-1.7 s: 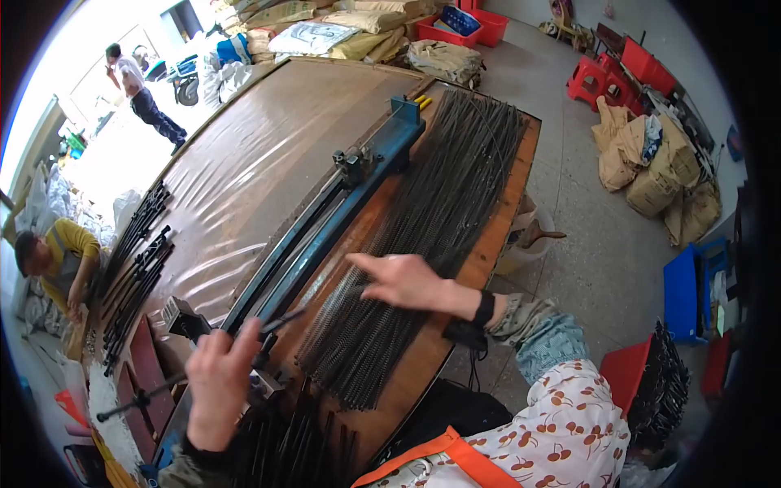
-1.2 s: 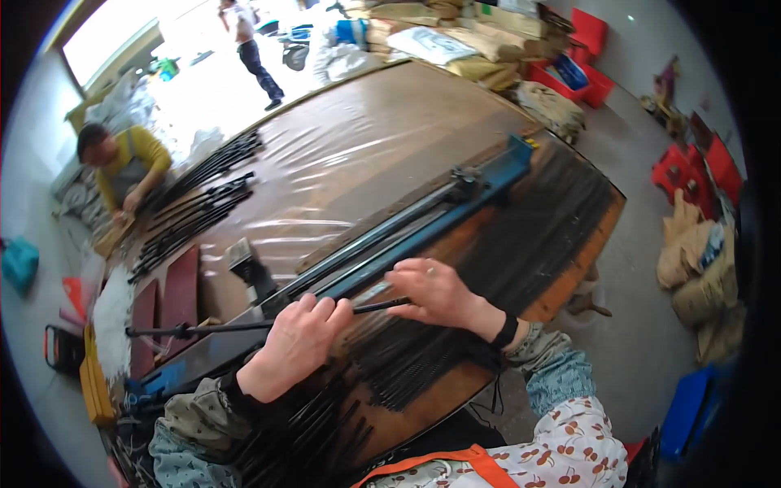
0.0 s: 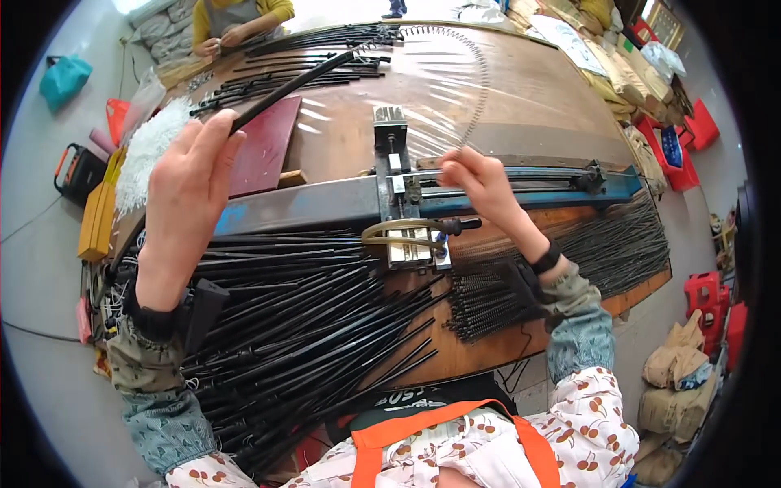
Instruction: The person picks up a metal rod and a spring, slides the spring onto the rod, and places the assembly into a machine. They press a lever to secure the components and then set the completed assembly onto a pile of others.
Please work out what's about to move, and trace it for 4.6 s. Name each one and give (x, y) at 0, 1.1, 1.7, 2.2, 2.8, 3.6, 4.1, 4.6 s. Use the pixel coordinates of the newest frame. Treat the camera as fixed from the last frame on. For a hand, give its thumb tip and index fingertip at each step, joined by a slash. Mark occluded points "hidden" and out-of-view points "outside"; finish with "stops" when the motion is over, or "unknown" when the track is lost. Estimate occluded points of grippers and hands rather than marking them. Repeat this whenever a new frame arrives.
black metal rod: (207, 142) (246, 199) (254, 197) (272, 194) (280, 190) (255, 149) hidden hidden
black metal rod: hidden hidden hidden hidden hidden hidden (320, 334) (291, 355)
long coil spring: (476, 55) (478, 163) (482, 171) hidden hidden hidden hidden hidden
left hand: (235, 139)/(232, 115) (299, 195)/(303, 175) (370, 186)/(358, 184) (357, 185)/(343, 188) (363, 190)/(349, 192) (311, 253)/(300, 245) (379, 309)/(376, 307) (406, 306)/(403, 296)
right hand: (445, 167)/(439, 165) (548, 165)/(547, 163) (555, 171)/(558, 172) (507, 212)/(502, 197) (467, 242)/(464, 224) (466, 264)/(467, 256) (458, 271)/(453, 261) (470, 249)/(477, 261)

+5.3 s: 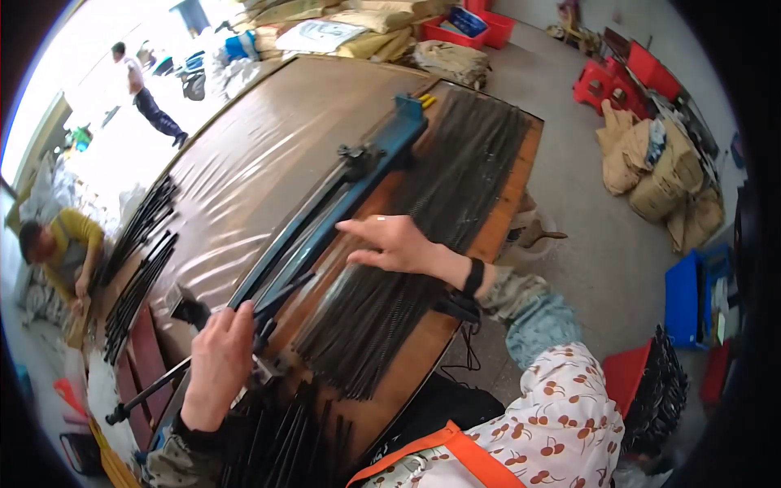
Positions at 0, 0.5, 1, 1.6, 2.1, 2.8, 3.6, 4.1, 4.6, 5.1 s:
black metal rod: (207, 350) (243, 321) (191, 370) (116, 403) (127, 459) (158, 416) (171, 394) (187, 371) (176, 381) (159, 378)
long coil spring: (372, 232) (394, 234) (348, 275) (215, 253) (142, 256) (274, 255) (300, 246) hidden hidden hidden
left hand: (250, 327)/(252, 306) (276, 315)/(287, 282) (236, 355)/(241, 324) (130, 391)/(123, 387) (137, 432)/(126, 423) (181, 395)/(175, 378) (216, 340)/(213, 348) (202, 351)/(201, 361) (211, 354)/(207, 363) (184, 359)/(182, 348)
right hand: (356, 261)/(346, 222) (362, 251)/(358, 217) (317, 300)/(308, 291) (300, 258)/(295, 253) (197, 330)/(196, 325) (315, 199)/(314, 200) (346, 196)/(335, 192) (282, 301)/(271, 290) (296, 327)/(288, 318) (367, 358)/(342, 342)

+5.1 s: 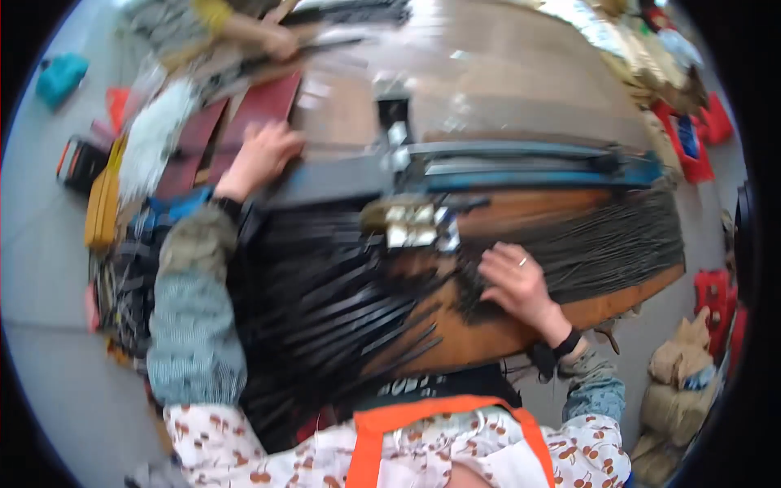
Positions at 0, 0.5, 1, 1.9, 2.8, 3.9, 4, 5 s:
black metal rod: (256, 149) (278, 119) hidden hidden hidden hidden hidden hidden
black metal rod: hidden hidden (323, 319) (369, 316) (396, 281) (343, 258) (337, 267) (351, 279)
long coil spring: hidden hidden (571, 244) (580, 263) hidden hidden hidden hidden
left hand: (293, 151)/(301, 140) (379, 294)/(372, 293) (371, 282)/(372, 276) (407, 302)/(426, 281) (463, 286)/(472, 262) (288, 274)/(432, 311) (308, 301)/(479, 327) (450, 205)/(475, 202)
right hand: (485, 295)/(486, 266) (476, 257)/(474, 248) (603, 227)/(573, 235) (588, 266)/(563, 267) (512, 278)/(509, 255) (520, 271)/(518, 263) (520, 271)/(519, 264) (487, 283)/(486, 272)

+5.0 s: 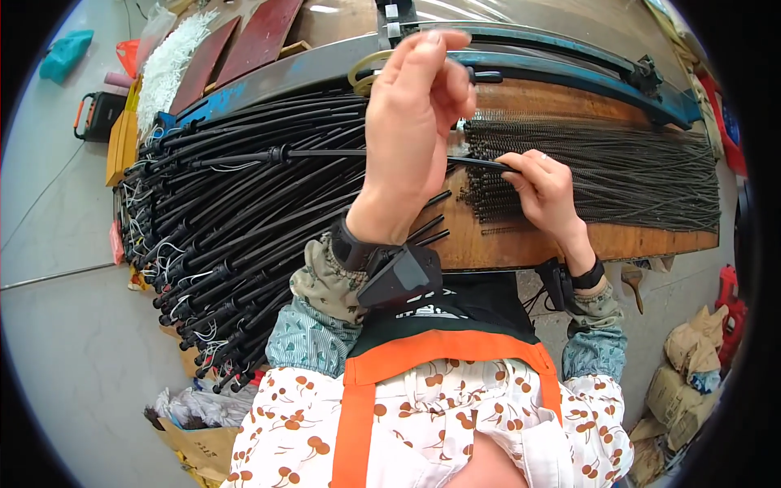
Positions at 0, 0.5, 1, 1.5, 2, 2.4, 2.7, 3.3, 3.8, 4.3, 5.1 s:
black metal rod: (354, 154) (357, 169) (429, 133) (527, 56) (518, 50) (435, 37) (351, 18) (263, 72) (278, 76) (148, 55) (174, 98)
long coil spring: hidden hidden hidden (663, 170) (651, 157) (625, 116) (605, 131) (599, 110) (568, 110) outside outside
left hand: (436, 41)/(472, 47) (522, 139)/(522, 137) (498, 165)/(503, 147) (545, 104)/(589, 87) (534, 95)/(573, 83) (470, 68)/(500, 52) (427, 52)/(475, 33) (339, 84)/(386, 45) (354, 85)/(371, 61) (180, 43)/(179, 10) (213, 76)/(213, 49)
right hand: (508, 173)/(506, 158) (508, 198)/(503, 183) (537, 166)/(554, 150) (625, 143)/(637, 127) (650, 141)/(657, 139) (601, 110)/(612, 92) (578, 122)/(583, 102) (515, 86)/(518, 74) (494, 85)/(501, 58) (403, 3)/(400, 7) (364, 42)/(367, 35)

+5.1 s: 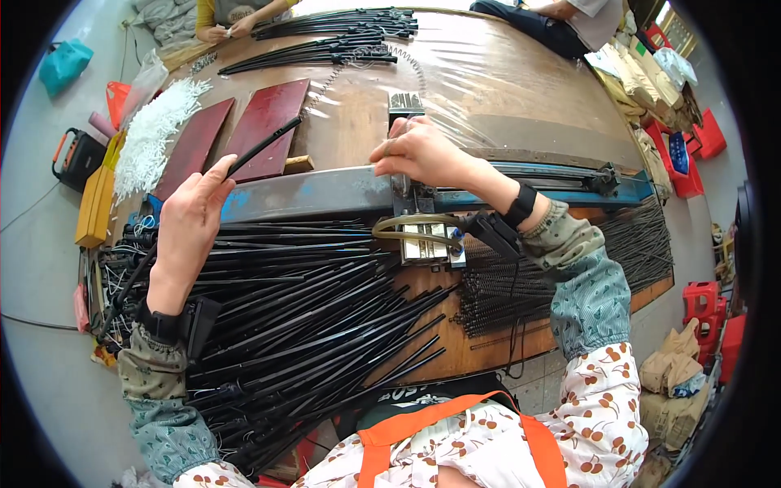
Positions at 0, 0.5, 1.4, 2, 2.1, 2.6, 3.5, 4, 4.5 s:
black metal rod: (189, 205) (265, 181) (269, 188) (275, 191) (267, 192) (234, 142) (226, 91) stops
long coil spring: (384, 49) (474, 153) hidden hidden hidden hidden hidden hidden hidden
left hand: (227, 186)/(230, 154) (279, 185)/(297, 162) (379, 173)/(361, 174) (375, 177)/(358, 180) (377, 174)/(361, 176) (274, 148)/(285, 133) (427, 87)/(436, 73) (513, 139)/(520, 126) (568, 285)/(574, 276)
right hand: (376, 174)/(376, 163) (552, 163)/(553, 159) (550, 194)/(545, 175) (490, 241)/(486, 223) (488, 234)/(483, 217) (485, 284)/(494, 273) (496, 270)/(527, 263) (506, 271)/(531, 271) (615, 202)/(602, 217)

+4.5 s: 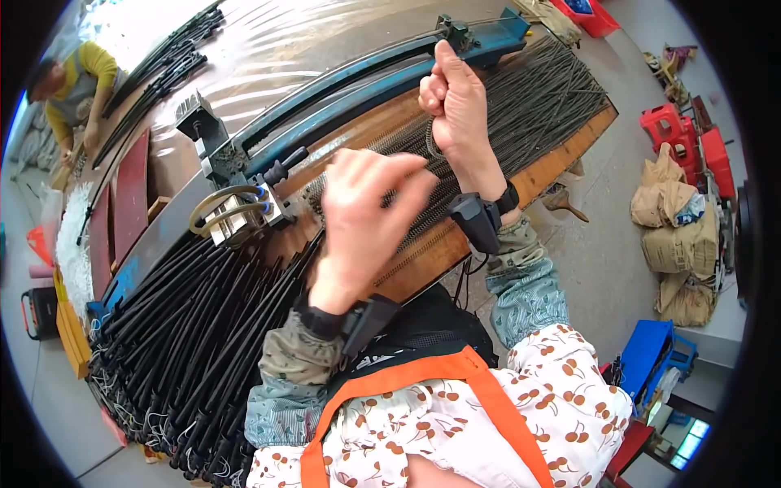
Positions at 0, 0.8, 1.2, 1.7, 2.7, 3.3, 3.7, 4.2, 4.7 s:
black metal rod: hidden (248, 342) (247, 349) (235, 366) (287, 131) (227, 155) (154, 209) (159, 234) (151, 228)
long coil spring: (437, 128) hidden hidden hidden (500, 103) (450, 91) (397, 103) (385, 114) (364, 124)
left hand: (415, 174)/(410, 161) (281, 291)/(273, 293) (302, 269)/(296, 272) (300, 273)/(294, 265) (317, 135)/(328, 113) (283, 151)/(298, 120) (200, 192)/(207, 154) (178, 229)/(180, 194) (160, 239)/(170, 193)
right hand: (441, 48)/(437, 74) (345, 228)/(347, 223) (351, 209)/(356, 208) (349, 182)/(352, 194) (506, 76)/(514, 66) (425, 98)/(430, 73) (372, 129)/(371, 112) (323, 144)/(325, 133) (309, 162)/(297, 125)

